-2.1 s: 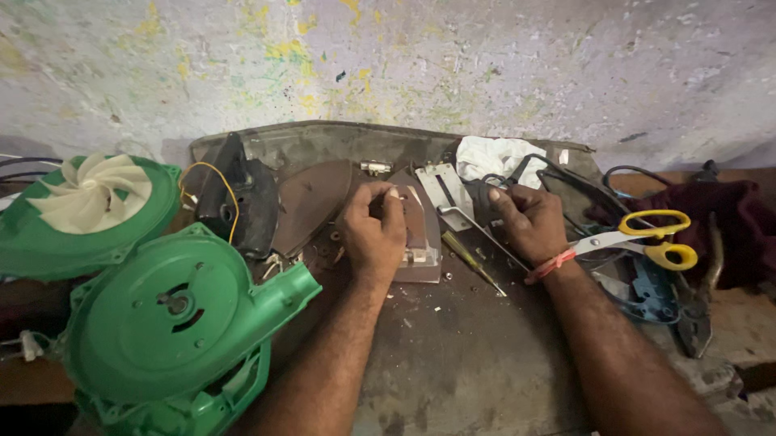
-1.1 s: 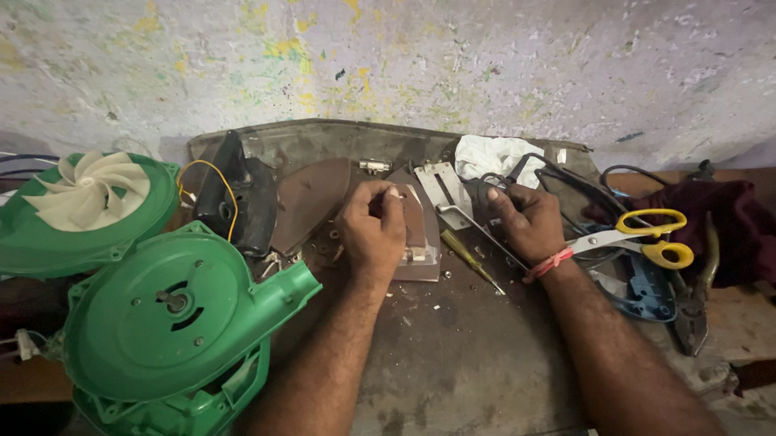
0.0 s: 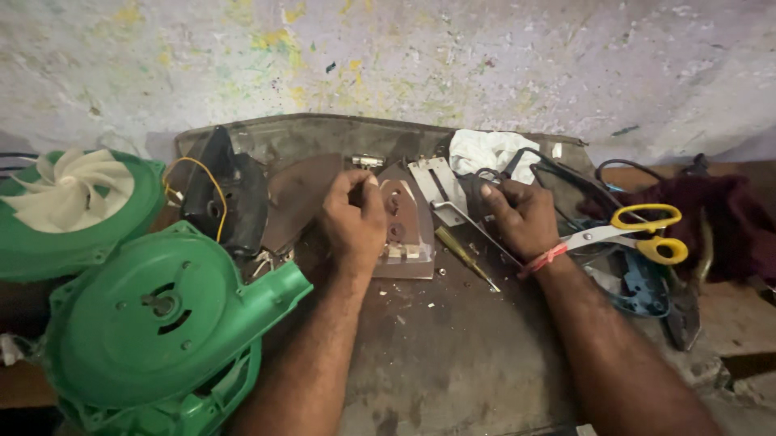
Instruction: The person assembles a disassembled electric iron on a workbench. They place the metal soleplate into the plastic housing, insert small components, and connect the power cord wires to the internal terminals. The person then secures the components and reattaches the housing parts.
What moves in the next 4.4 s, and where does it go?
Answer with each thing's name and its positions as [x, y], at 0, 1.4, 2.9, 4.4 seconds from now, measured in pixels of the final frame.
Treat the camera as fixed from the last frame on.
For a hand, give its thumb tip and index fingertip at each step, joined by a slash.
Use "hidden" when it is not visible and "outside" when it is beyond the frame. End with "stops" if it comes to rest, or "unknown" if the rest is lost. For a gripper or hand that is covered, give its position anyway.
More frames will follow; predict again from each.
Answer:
green plastic blower body with spout: [161, 317] [180, 381] hidden hidden
black iron housing with handle and yellow wire: [227, 194] [227, 194] [227, 194] [248, 187]
left hand: [371, 179]/[368, 175] [188, 361]/[184, 283] [317, 342]/[320, 305] [247, 160]/[211, 131]
right hand: [486, 189]/[506, 211] [489, 192]/[500, 213] [481, 196]/[495, 215] [426, 174]/[430, 161]

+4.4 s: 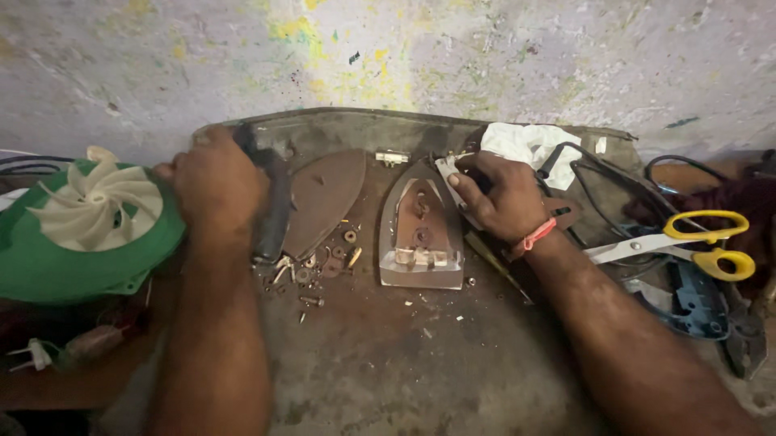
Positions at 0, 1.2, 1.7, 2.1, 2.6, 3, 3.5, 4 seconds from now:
green blower casing with white fan: [82, 230] [129, 256] [147, 260] stops
black iron housing with handle and yellow wire: [261, 194] [253, 117] [225, 114] [229, 89] [308, 129] [251, 104] [299, 138] [394, 146]
left hand: [260, 165]/[221, 134] [220, 139]/[168, 119] [201, 134]/[164, 114] [243, 122]/[193, 70] [281, 122]/[296, 77] [224, 76]/[221, 44] [194, 60]/[239, 42] [344, 114]/[340, 83]
right hand: [454, 178]/[458, 164] [490, 152]/[494, 144] [494, 157]/[498, 146] [469, 175]/[472, 164] [481, 171]/[483, 161] [478, 172]/[480, 163] [459, 199]/[458, 173] [447, 194]/[433, 201]

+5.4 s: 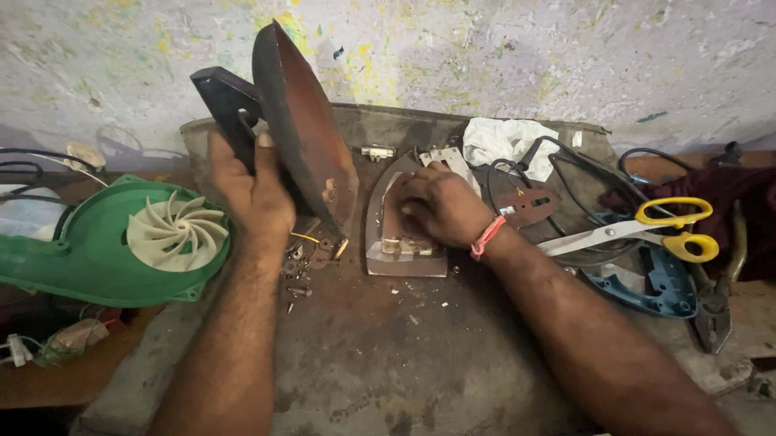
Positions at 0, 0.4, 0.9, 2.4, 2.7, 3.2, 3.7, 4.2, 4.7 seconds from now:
black iron housing with handle and yellow wire: [296, 136] [302, 136] [283, 144] [308, 134] [309, 135] [314, 140] [318, 141] [316, 142] [276, 110]
left hand: [263, 135]/[254, 118] [269, 138]/[261, 122] [271, 150]/[230, 99] [283, 149]/[257, 108] [286, 150]/[262, 109] [292, 153]/[270, 111] [296, 153]/[273, 111] [292, 155]/[271, 113] [249, 134]/[208, 98]

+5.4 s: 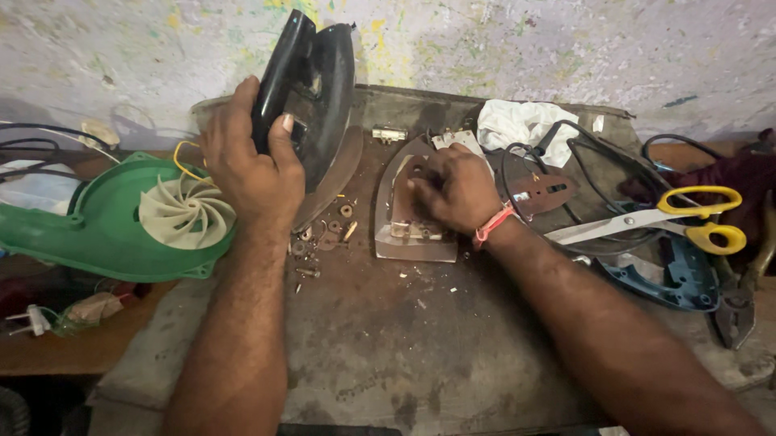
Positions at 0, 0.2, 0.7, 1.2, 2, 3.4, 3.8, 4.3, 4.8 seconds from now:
black iron housing with handle and yellow wire: [308, 99] [309, 100] [317, 104] [320, 109] [321, 101] [553, 175] stops
flat rusty brown iron plate: [336, 176] [336, 176] [336, 176] [336, 176] [336, 176] [328, 174] [330, 167] [274, 142] [244, 148]
left hand: [286, 120]/[253, 80] [287, 122]/[253, 83] [292, 124]/[262, 85] [295, 126]/[265, 87] [297, 119]/[264, 82] [348, 186]/[324, 121] [335, 218]/[303, 124] [272, 178]/[245, 87] [235, 189]/[227, 106]
right hand: [416, 187]/[429, 179] [423, 187]/[434, 178] [425, 187]/[431, 177] [421, 183]/[427, 169] [425, 171]/[431, 164] [638, 91]/[650, 54] [599, 88]/[614, 61] [578, 94]/[595, 68] [538, 103]/[553, 80]

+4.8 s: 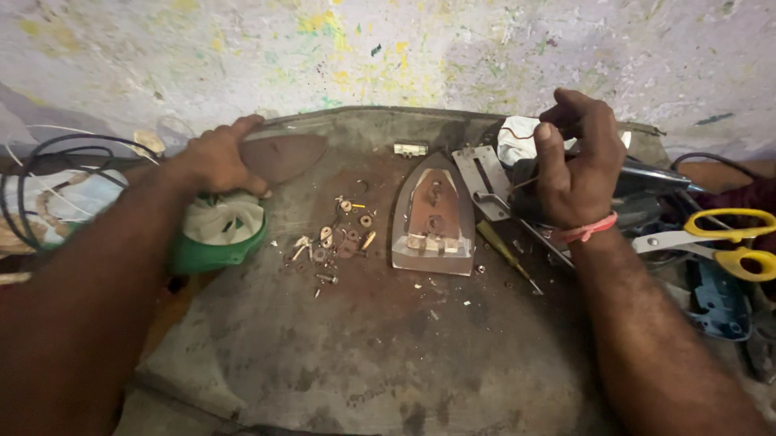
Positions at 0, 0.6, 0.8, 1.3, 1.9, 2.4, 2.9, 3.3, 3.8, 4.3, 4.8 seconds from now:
black iron housing with handle and yellow wire: [560, 194] [560, 194] [560, 194] [563, 189] [577, 126] [528, 158] [517, 168] [511, 169] [512, 170] stops
left hand: [263, 197]/[260, 122] [258, 192]/[251, 123] [275, 172]/[269, 132] [322, 255]/[329, 243] [333, 239]/[330, 234] [481, 116]/[482, 102] [492, 118]/[493, 108] [486, 123]/[485, 105] [484, 124]/[479, 115] [483, 126]/[478, 117] [473, 129]/[474, 117]
right hand: [546, 123]/[562, 102] [568, 128]/[582, 104] [577, 143]/[596, 113] [557, 163]/[578, 124] [603, 120]/[620, 100] [558, 144]/[539, 129] [538, 140]/[519, 132] stops

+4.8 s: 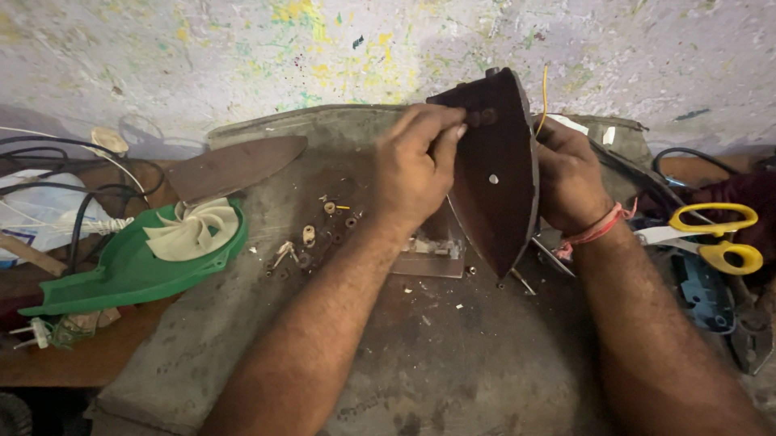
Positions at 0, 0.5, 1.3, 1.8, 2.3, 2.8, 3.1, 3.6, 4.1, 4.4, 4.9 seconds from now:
black iron housing with handle and yellow wire: [495, 172] [533, 124] [519, 129] [517, 131] [512, 135] [509, 143] [497, 155] [504, 156] [500, 159] stops
left hand: [458, 126]/[460, 114] [320, 184]/[314, 180] [251, 242]/[251, 232] [243, 276]/[267, 267] [257, 275]/[263, 260] [298, 254]/[284, 232] [439, 144]/[429, 143] [480, 105]/[476, 96] [475, 107]/[472, 87] stops
right hand: [521, 133]/[504, 128] [561, 114]/[552, 99] [554, 110]/[542, 104] [555, 110]/[542, 103] [553, 111]/[541, 105] [545, 121]/[530, 101] [530, 131]/[513, 112] [540, 123]/[522, 112] [535, 124]/[519, 111] stops

